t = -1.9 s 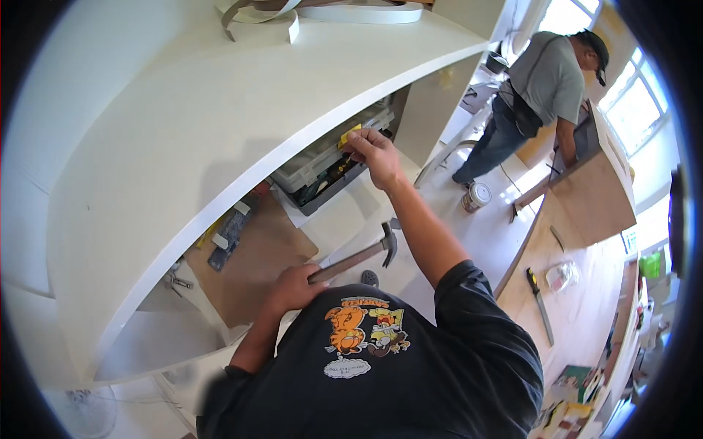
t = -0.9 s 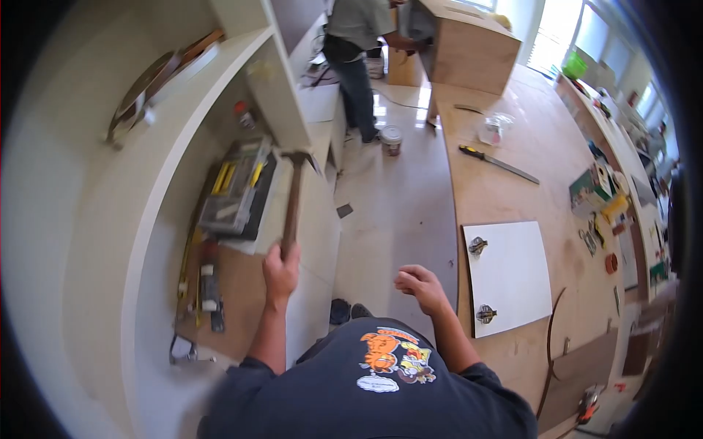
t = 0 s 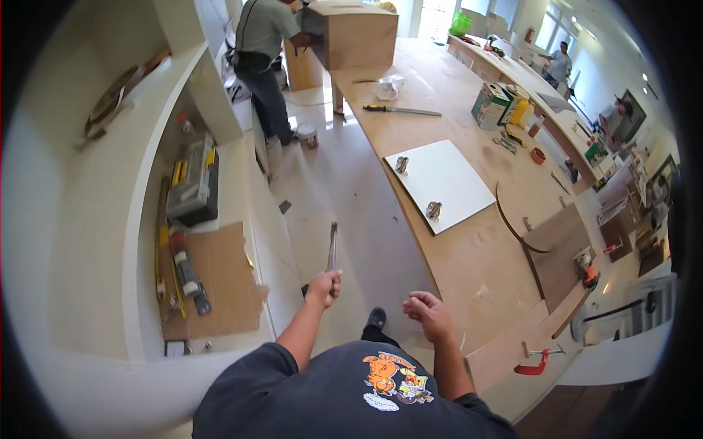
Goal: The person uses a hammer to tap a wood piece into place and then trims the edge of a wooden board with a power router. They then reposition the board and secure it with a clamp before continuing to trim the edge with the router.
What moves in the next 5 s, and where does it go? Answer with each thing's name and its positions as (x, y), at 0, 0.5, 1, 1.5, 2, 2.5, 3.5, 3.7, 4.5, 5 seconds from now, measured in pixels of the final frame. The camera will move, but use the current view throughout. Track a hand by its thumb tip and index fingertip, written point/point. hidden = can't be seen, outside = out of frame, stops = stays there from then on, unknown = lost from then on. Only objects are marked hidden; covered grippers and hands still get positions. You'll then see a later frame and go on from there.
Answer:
claw hammer with wooden handle: (332, 255) (218, 160) (271, 189) (390, 295) (476, 399) (565, 403) (592, 314) (592, 308) (600, 295) (606, 287)
orange corded trim router: (588, 269) (588, 269) (588, 269) (588, 269) (588, 269) (588, 269) (588, 269) (588, 269) (596, 269) (606, 275)
left hand: (339, 270)/(335, 277) (237, 171)/(246, 183) (279, 203)/(284, 209) (399, 303)/(394, 302) (468, 410)/(463, 405) (562, 413)/(556, 411) (596, 317)/(590, 323) (596, 312)/(590, 319) (603, 301)/(598, 301) (609, 290)/(603, 287)
right hand: (414, 299)/(411, 296) (446, 310)/(444, 307) (449, 309)/(444, 307) (444, 362)/(437, 362) outside (515, 422)/(512, 423) (610, 306)/(607, 303) (605, 277)/(601, 271) (599, 267)/(592, 264) (611, 265)/(603, 269)

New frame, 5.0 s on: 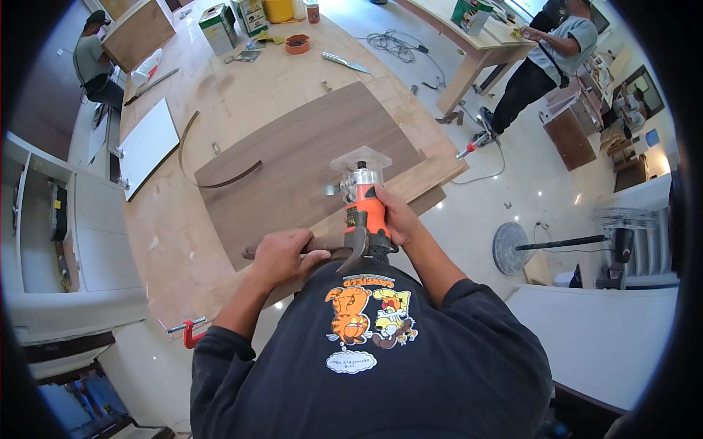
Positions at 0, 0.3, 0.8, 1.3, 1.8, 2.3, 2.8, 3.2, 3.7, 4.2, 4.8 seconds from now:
claw hammer with wooden handle: (312, 246) (323, 232) (322, 213) (325, 218) (330, 234) (315, 223) (313, 250) (324, 251) (332, 231) (333, 220) (335, 181)
orange corded trim router: (365, 209) (380, 205) (392, 199) (392, 197) (389, 203) (393, 202) (390, 214) (391, 205) (402, 209) (407, 205) (403, 199)
left hand: (328, 255)/(306, 245) (338, 245)/(313, 236) (339, 230)/(313, 222) (346, 233)/(317, 223) (346, 240)/(317, 229) (320, 231)/(298, 235) (312, 252)/(310, 261) (327, 261)/(315, 261) (351, 249)/(321, 239) (358, 242)/(325, 230) (359, 177)/(353, 193)
right hand: (379, 184)/(353, 196) (390, 182)/(368, 197) (403, 176)/(380, 192) (400, 175)/(380, 193) (403, 177)/(379, 192) (406, 187)/(385, 187) (393, 223)/(377, 195) (405, 196)/(378, 197) (415, 185)/(385, 202) (421, 180)/(388, 197) (427, 177)/(382, 193)

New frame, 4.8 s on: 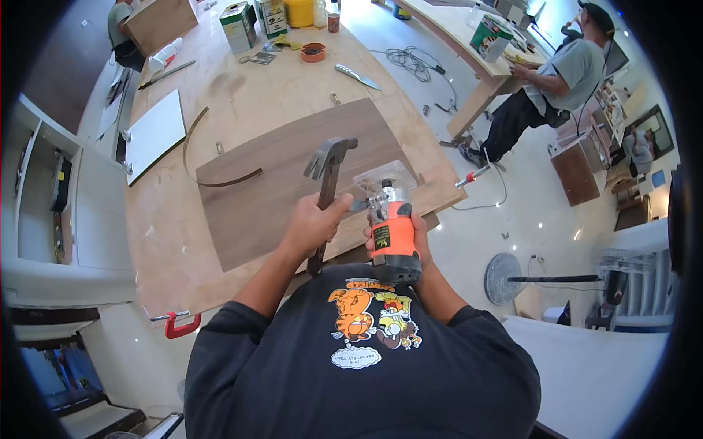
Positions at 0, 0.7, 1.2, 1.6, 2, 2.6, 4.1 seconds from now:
claw hammer with wooden handle: (325, 201) (318, 198) (321, 247) (320, 238) (319, 240) (279, 226) (272, 215)
orange corded trim router: (391, 226) (382, 229) (389, 221) (395, 221) (393, 224) (389, 228) (466, 267)
left hand: (349, 200)/(341, 215) (340, 201)/(335, 210) (340, 266)/(311, 249) (344, 253)/(314, 240) (337, 247)/(311, 236) (293, 225)/(273, 227) (459, 285)/(449, 259)
right hand: (418, 207)/(371, 217) (405, 212)/(364, 220) (405, 201)/(372, 217) (409, 200)/(379, 210) (407, 204)/(375, 216) (400, 218)/(376, 219) (497, 254)/(472, 246)

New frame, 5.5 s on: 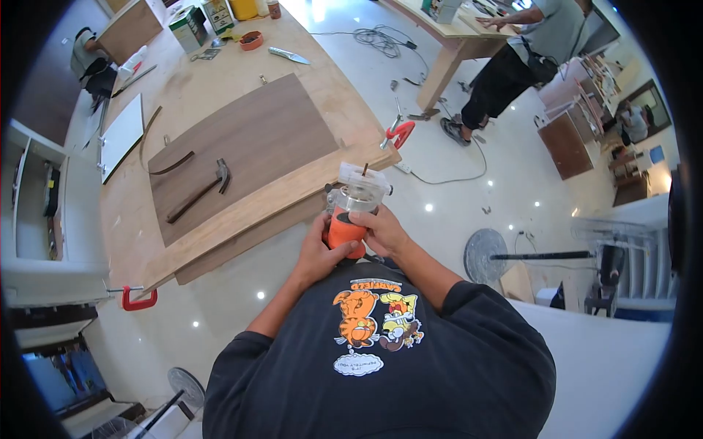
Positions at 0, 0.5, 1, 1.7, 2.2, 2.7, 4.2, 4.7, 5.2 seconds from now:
orange corded trim router: (353, 214) (396, 219) (374, 245) (357, 224) (354, 192) (355, 175) hidden hidden hidden
left hand: (355, 244)/(336, 214) (402, 240)/(376, 225) (389, 274)/(353, 262) (380, 234)/(338, 235) (372, 183)/(338, 195) (365, 162)/(332, 183) unknown
right hand: (353, 215)/(345, 195) (400, 210)/(385, 203) (372, 231)/(362, 235) (345, 206)/(339, 221) (343, 179)/(345, 205) (373, 164)/(373, 174) unknown

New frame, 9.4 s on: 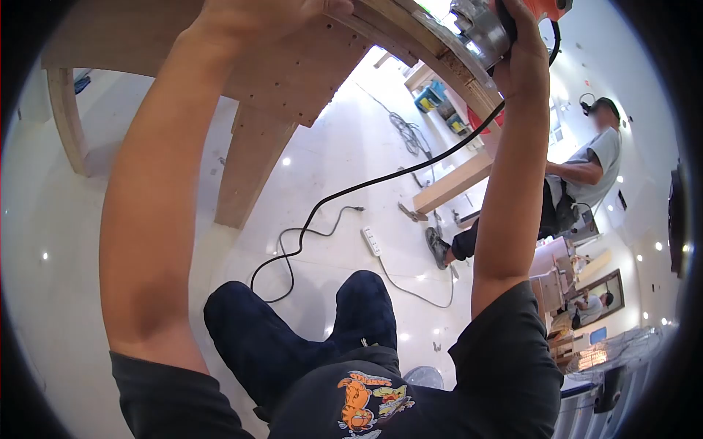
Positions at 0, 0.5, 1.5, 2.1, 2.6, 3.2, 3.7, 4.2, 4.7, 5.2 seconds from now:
orange corded trim router: (507, 20) (510, 12) (512, 18) (512, 22) (513, 19) (513, 17) (525, 40) (520, 31) (508, 18) (520, 26)
right hand: outside (519, 5)/outside (532, 18)/outside (541, 29)/outside (537, 20)/outside (525, 16)/outside (549, 24)/(530, 1) (547, 20)/(527, 2) (517, 6)/outside (525, 10)/(510, 15)

